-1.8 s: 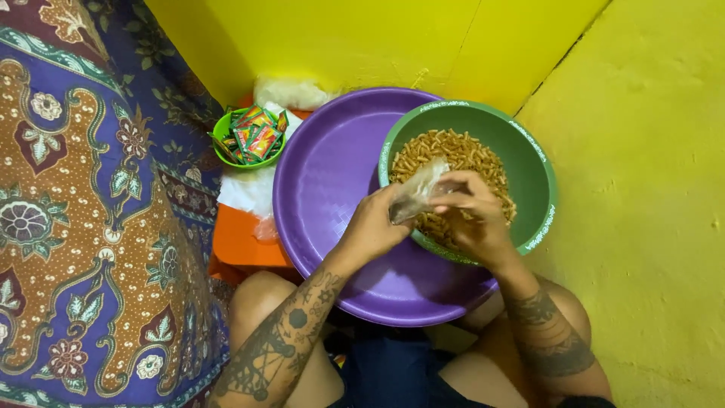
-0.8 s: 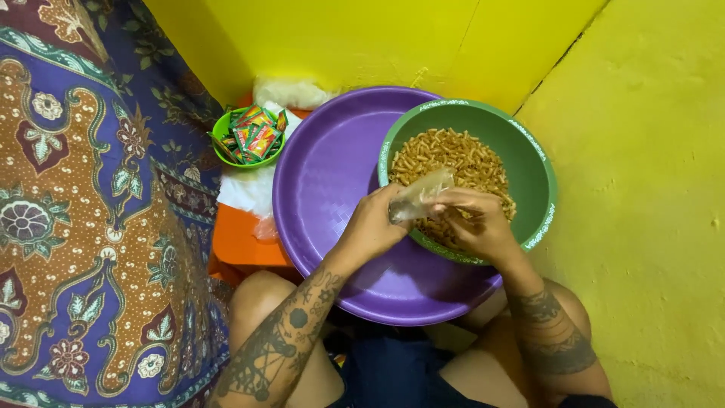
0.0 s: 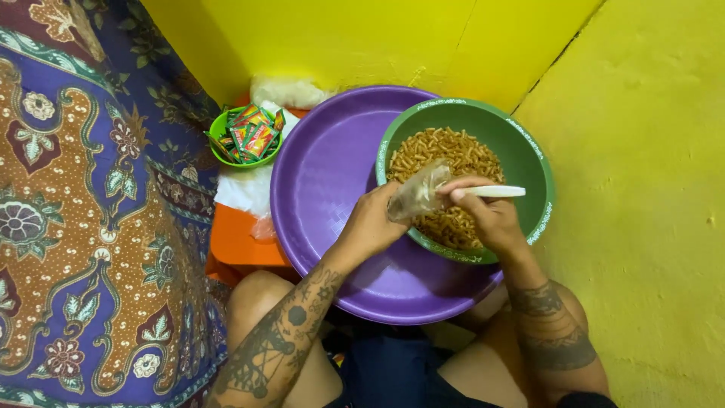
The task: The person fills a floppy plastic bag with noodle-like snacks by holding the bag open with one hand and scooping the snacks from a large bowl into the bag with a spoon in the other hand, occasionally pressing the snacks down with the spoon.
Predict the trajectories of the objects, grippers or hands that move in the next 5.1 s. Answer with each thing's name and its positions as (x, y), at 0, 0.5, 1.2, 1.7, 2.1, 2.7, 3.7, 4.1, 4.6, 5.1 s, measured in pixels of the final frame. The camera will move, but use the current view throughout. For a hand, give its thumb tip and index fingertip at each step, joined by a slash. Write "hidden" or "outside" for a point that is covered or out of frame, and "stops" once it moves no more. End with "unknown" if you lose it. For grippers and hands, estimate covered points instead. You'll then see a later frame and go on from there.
clear plastic bag: (417, 193) (415, 197) (357, 154) (397, 172) (401, 185) (416, 191) (419, 194) (414, 194) (412, 198) (404, 200)
metal spoon: (462, 193) (458, 192) (487, 166) (485, 166) (516, 162) (470, 190) (466, 193) (463, 191) (457, 201) (447, 210)
left hand: (411, 219)/(407, 201) (411, 221)/(407, 201) (381, 174)/(375, 167) (392, 205)/(383, 188) (387, 217)/(381, 204) (407, 219)/(404, 195) (423, 228)/(417, 201) (419, 220)/(413, 195) (411, 227)/(411, 202) (404, 225)/(404, 205)
right hand: (453, 196)/(442, 191) (445, 195)/(438, 192) (489, 157)/(483, 181) (490, 156)/(477, 169) (525, 147)/(505, 161) (456, 183)/(442, 182) (446, 195)/(440, 190) (450, 193)/(438, 187) (439, 201)/(431, 198) (428, 209)/(423, 205)

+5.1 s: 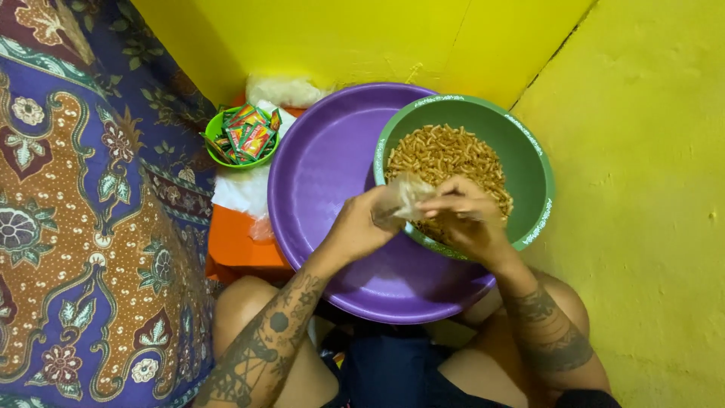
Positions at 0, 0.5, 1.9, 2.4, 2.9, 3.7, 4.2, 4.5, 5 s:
metal spoon: (444, 210) (457, 195) (463, 186) (460, 190) (456, 191) (451, 201) (451, 200) (447, 202) (440, 203)
right hand: (425, 209)/(420, 205) (447, 196)/(439, 188) (469, 188)/(459, 185) (463, 191)/(454, 188) (458, 192)/(447, 188) (433, 199)/(429, 195) (439, 197)/(434, 196) (428, 202)/(422, 203) (423, 207)/(414, 204)

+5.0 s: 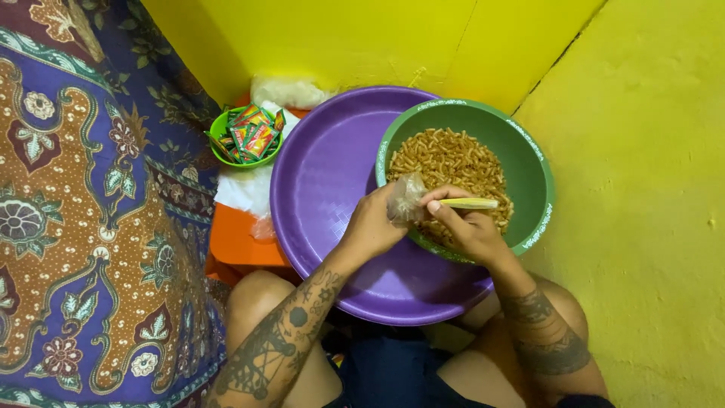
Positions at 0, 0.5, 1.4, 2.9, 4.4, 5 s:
right hand: (427, 206)/(418, 204) (437, 203)/(429, 203) (440, 195)/(427, 199) (459, 177)/(447, 181) (458, 177)/(446, 179) (474, 175)/(463, 174)

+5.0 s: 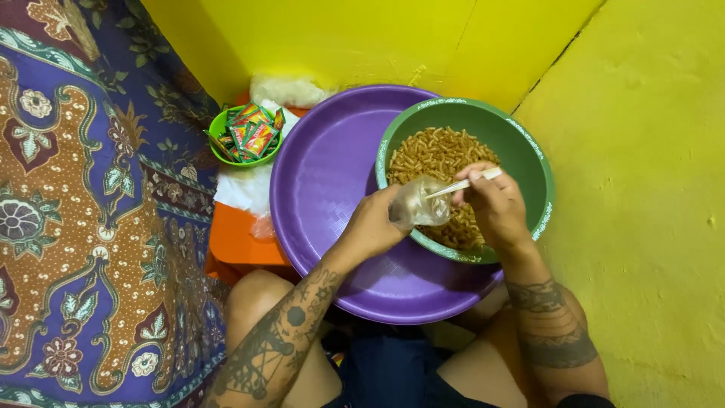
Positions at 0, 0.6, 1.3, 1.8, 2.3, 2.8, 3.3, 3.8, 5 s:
clear plastic bag: (418, 203) (419, 203) (416, 196) (412, 190) (419, 206) (419, 200) (352, 141) (339, 146) (410, 188)
metal spoon: (450, 188) (456, 184) (439, 181) (439, 181) (442, 203) (451, 193) (515, 152) (493, 169) (502, 157)
left hand: (414, 224)/(407, 206) (413, 223)/(408, 206) (421, 217)/(407, 202) (417, 207)/(409, 189) (420, 217)/(414, 200) (420, 217)/(413, 195) (386, 164)/(378, 157) (371, 179)/(359, 164) (402, 213)/(391, 202)
right hand: (474, 173)/(463, 172) (484, 167)/(476, 166) (472, 199)/(459, 148) (512, 273)/(455, 251) (469, 172)/(443, 176) (470, 180)/(445, 186) (544, 137)/(527, 149) (482, 162)/(485, 170) (513, 149)/(500, 154)

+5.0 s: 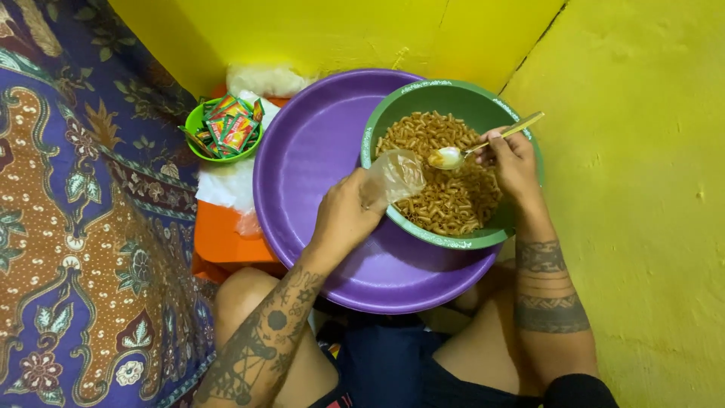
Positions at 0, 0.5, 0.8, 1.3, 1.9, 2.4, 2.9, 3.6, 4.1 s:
clear plastic bag: (392, 179) (398, 191) (394, 191) (397, 188) (411, 191) (392, 192) stops
metal spoon: (485, 143) (493, 157) (430, 186) (418, 195) (456, 181) (438, 190) (442, 180) (430, 189) (430, 187)
left hand: (385, 205)/(374, 194) (396, 218)/(386, 200) (396, 218)/(391, 198) (396, 212)/(390, 200) (406, 228)/(409, 192) (392, 212)/(386, 187) (394, 200)/(388, 181) (394, 211)/(386, 187) (392, 211)/(385, 185)
right hand: (496, 133)/(483, 139) (501, 147)/(483, 154) (421, 182)/(413, 186) (405, 195)/(405, 192) (436, 181)/(432, 182) (421, 190)/(418, 184) (438, 179)/(417, 177) (418, 195)/(412, 188) (418, 195)/(412, 186)

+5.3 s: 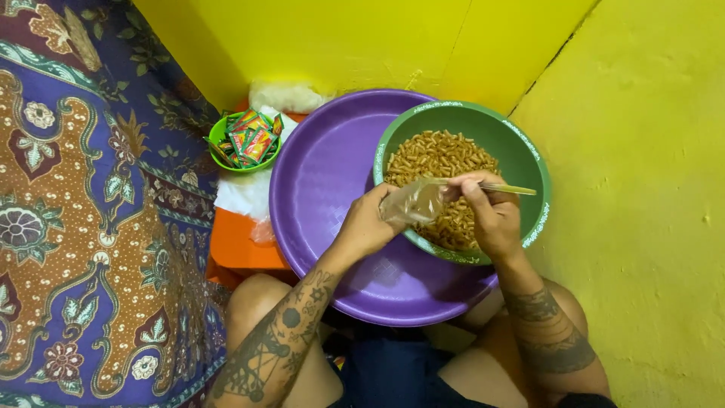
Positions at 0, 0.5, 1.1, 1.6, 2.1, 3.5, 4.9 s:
clear plastic bag: (412, 203) (411, 201) (411, 203) (411, 205) (412, 206) (412, 208) (335, 131)
metal spoon: (469, 186) (465, 187) (464, 190) (462, 192) (464, 192) (465, 188) (505, 162)
left hand: (410, 222)/(404, 198) (412, 222)/(405, 200) (411, 224)/(405, 203) (408, 225)/(403, 204) (409, 226)/(404, 203) (411, 226)/(404, 206) (346, 167)/(335, 156)
right hand: (465, 181)/(450, 180) (456, 183)/(443, 183) (454, 186)/(443, 187) (447, 191)/(440, 187) (452, 188)/(442, 186) (456, 186)/(445, 184) (513, 162)/(516, 164)

